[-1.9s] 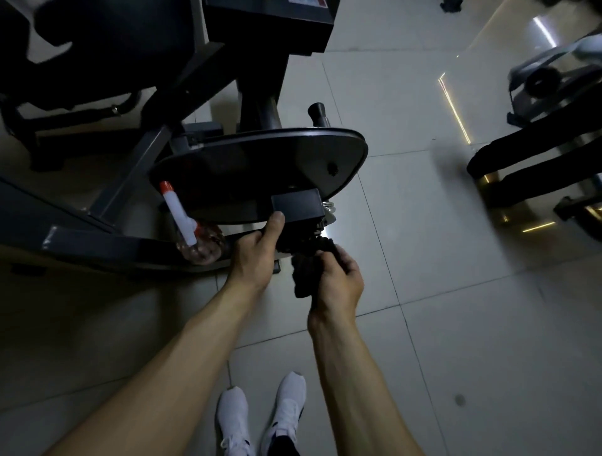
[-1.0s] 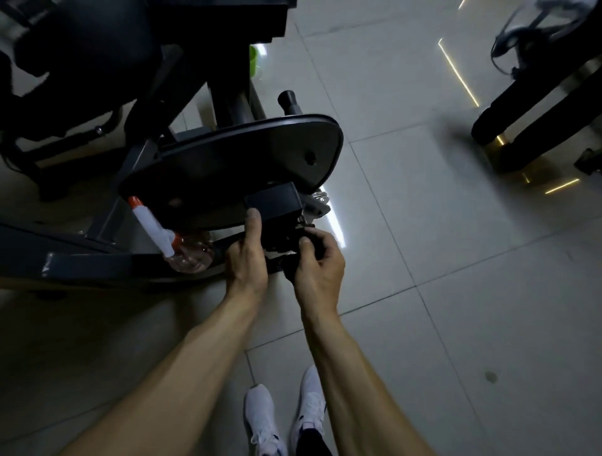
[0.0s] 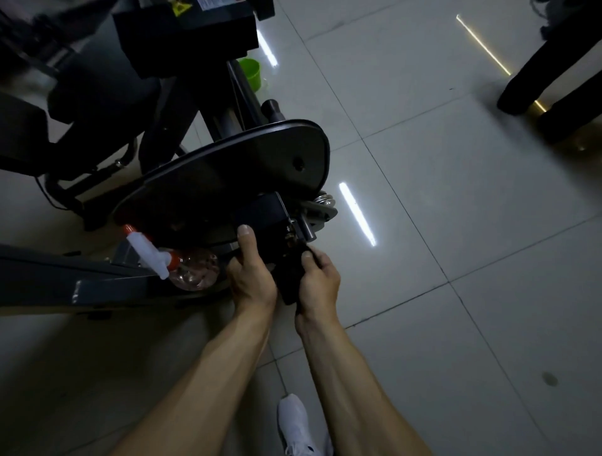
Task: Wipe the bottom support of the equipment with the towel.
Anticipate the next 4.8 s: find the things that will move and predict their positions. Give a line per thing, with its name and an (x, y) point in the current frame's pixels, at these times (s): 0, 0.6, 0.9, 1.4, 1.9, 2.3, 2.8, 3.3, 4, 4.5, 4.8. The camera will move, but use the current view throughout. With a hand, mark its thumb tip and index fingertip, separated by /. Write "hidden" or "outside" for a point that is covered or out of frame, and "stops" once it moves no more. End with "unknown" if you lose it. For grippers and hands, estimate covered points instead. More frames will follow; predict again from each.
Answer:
black towel: (290, 273) (276, 299) (280, 312) (287, 279) (278, 277) (282, 269) (275, 270) (284, 287) (300, 282) (289, 285) (286, 290)
left hand: (247, 228)/(263, 240) (243, 232)/(269, 252) (278, 298)/(270, 280) (268, 260)/(272, 265) (261, 252)/(260, 257) (263, 245)/(259, 250) (262, 245)/(257, 258) (285, 296)/(284, 269) (252, 266)/(263, 258) stops
right hand: (303, 256)/(298, 247) (266, 274)/(253, 272) (281, 294)/(265, 292) (289, 248)/(277, 252) (299, 259)/(279, 253) (299, 260)/(278, 249) (300, 263)/(283, 247) (288, 277)/(290, 268) (299, 259)/(313, 259) (299, 262)/(296, 256) (286, 270)/(284, 262)

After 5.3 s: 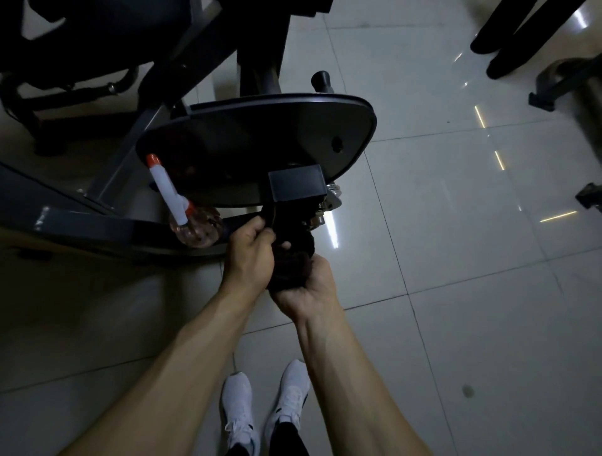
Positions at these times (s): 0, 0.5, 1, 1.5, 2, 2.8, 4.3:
black towel: (292, 263) (302, 256) (307, 251) (307, 238) (292, 262) (293, 256) (308, 227)
left hand: (267, 234)/(284, 232) (270, 236)/(286, 226) (271, 238)/(288, 222) (267, 239)/(288, 221) (269, 237)/(289, 225) (271, 237)/(289, 224) (284, 214)/(305, 221)
right hand: (285, 244)/(281, 234) (305, 238)/(308, 231) (301, 248)/(307, 229) (298, 239)/(319, 228) (304, 233)/(283, 236) (306, 227)/(288, 224) (293, 230)/(311, 203)

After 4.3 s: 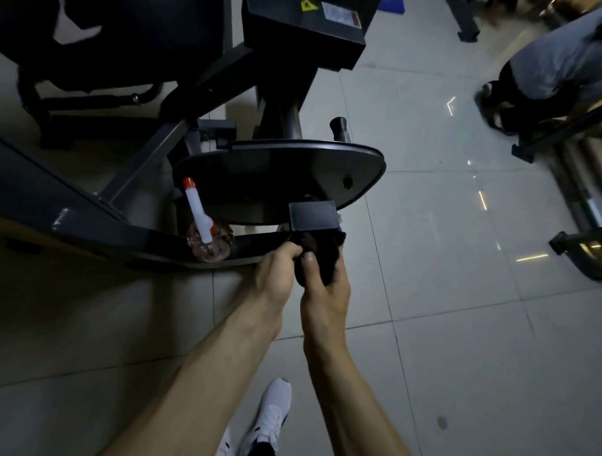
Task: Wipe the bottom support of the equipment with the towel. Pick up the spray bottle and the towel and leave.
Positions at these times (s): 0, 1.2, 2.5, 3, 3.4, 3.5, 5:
black towel: (320, 256) (319, 251) (214, 193) outside outside outside outside
clear spray bottle with white and red nozzle: (208, 232) (208, 232) (323, 172) outside outside outside outside
left hand: (302, 243)/(318, 250) (246, 280)/(254, 268) (211, 57)/(251, 156) outside outside outside outside
right hand: (307, 257)/(324, 234) (324, 254)/(328, 234) (335, 124)/(331, 148) outside outside outside outside

